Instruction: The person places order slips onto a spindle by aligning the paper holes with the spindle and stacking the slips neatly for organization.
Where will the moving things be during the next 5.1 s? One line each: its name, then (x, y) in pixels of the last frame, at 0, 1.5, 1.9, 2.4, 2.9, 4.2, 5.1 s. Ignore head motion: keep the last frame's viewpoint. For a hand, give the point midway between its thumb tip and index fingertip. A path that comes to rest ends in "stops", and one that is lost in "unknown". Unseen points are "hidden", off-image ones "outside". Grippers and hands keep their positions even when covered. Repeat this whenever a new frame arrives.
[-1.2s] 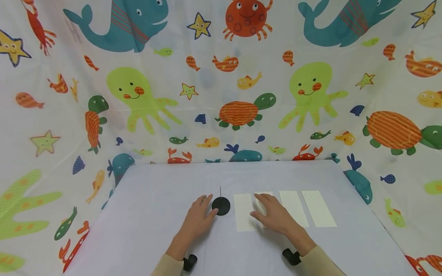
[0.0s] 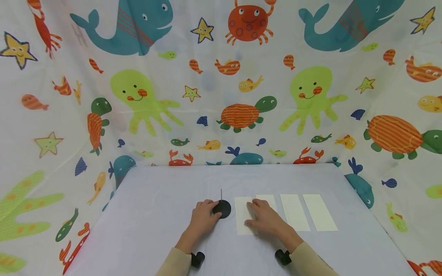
cream paper order slip: (244, 215) (244, 215) (246, 218) (245, 217) (245, 217) (244, 215) (242, 206)

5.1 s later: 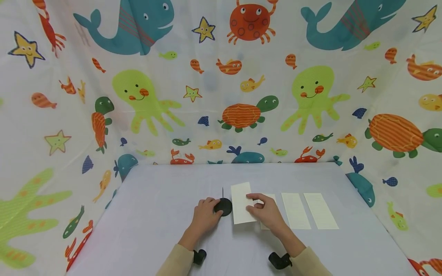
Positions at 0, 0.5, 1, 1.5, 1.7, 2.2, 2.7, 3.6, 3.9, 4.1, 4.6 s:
cream paper order slip: (243, 203) (242, 200) (240, 198) (238, 198) (236, 198) (232, 201) (230, 201) (231, 204) (231, 208) stops
left hand: (216, 207) (216, 207) (215, 203) (212, 187) (214, 185) (217, 182) (215, 181) (217, 185) (217, 191) stops
right hand: (243, 203) (243, 200) (241, 198) (239, 198) (237, 198) (233, 200) (231, 202) (232, 207) (232, 210) (232, 211) (231, 217)

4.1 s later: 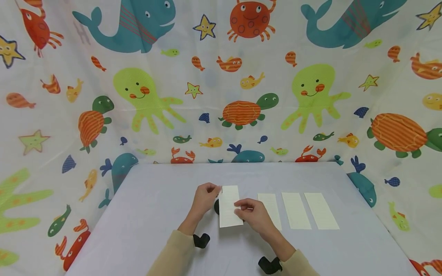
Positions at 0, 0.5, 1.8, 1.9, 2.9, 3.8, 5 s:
cream paper order slip: (230, 206) (229, 209) (230, 218) stops
left hand: (216, 190) (216, 192) (217, 201) (216, 201) (218, 206) stops
right hand: (231, 209) (230, 215) (231, 226) (231, 226) (234, 227) (250, 222) (268, 211)

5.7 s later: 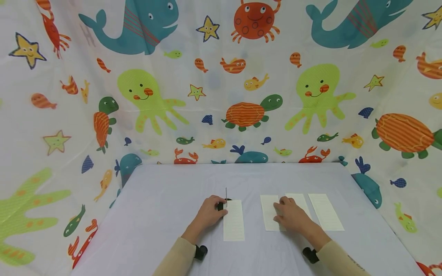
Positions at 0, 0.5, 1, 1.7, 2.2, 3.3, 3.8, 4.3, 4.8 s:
cream paper order slip: (270, 212) (268, 213) (267, 212) (265, 213) (263, 211) (252, 207) (249, 205) (247, 201) (244, 199)
left hand: (222, 208) (222, 208) (222, 208) (222, 208) (222, 207) (222, 208) (222, 207) (222, 206) (218, 197)
right hand: (272, 214) (271, 214) (270, 211) (264, 209) (264, 209) (252, 207) (249, 204) (247, 200) (244, 198)

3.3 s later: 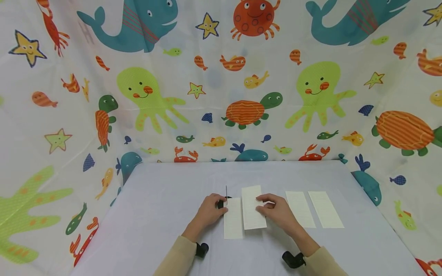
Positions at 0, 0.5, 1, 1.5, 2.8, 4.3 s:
cream paper order slip: (253, 207) (250, 205) (247, 201) (244, 199) (235, 201) (233, 199)
left hand: (223, 206) (222, 206) (222, 205) (219, 196) (221, 181) (221, 181)
right hand: (253, 205) (250, 202) (248, 198) (245, 197) (237, 199) (235, 200)

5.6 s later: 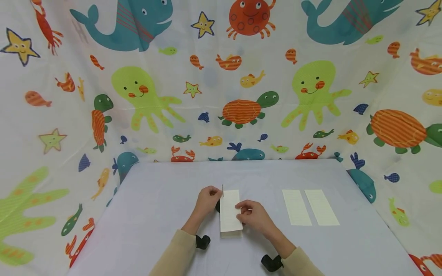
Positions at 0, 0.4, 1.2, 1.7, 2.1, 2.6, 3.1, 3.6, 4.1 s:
left hand: (217, 194) (218, 196) (218, 201) (218, 201) (219, 205) stops
right hand: (233, 214) (233, 218) (235, 223) (235, 223) (234, 223) (234, 224) (241, 225) (252, 223) (268, 220)

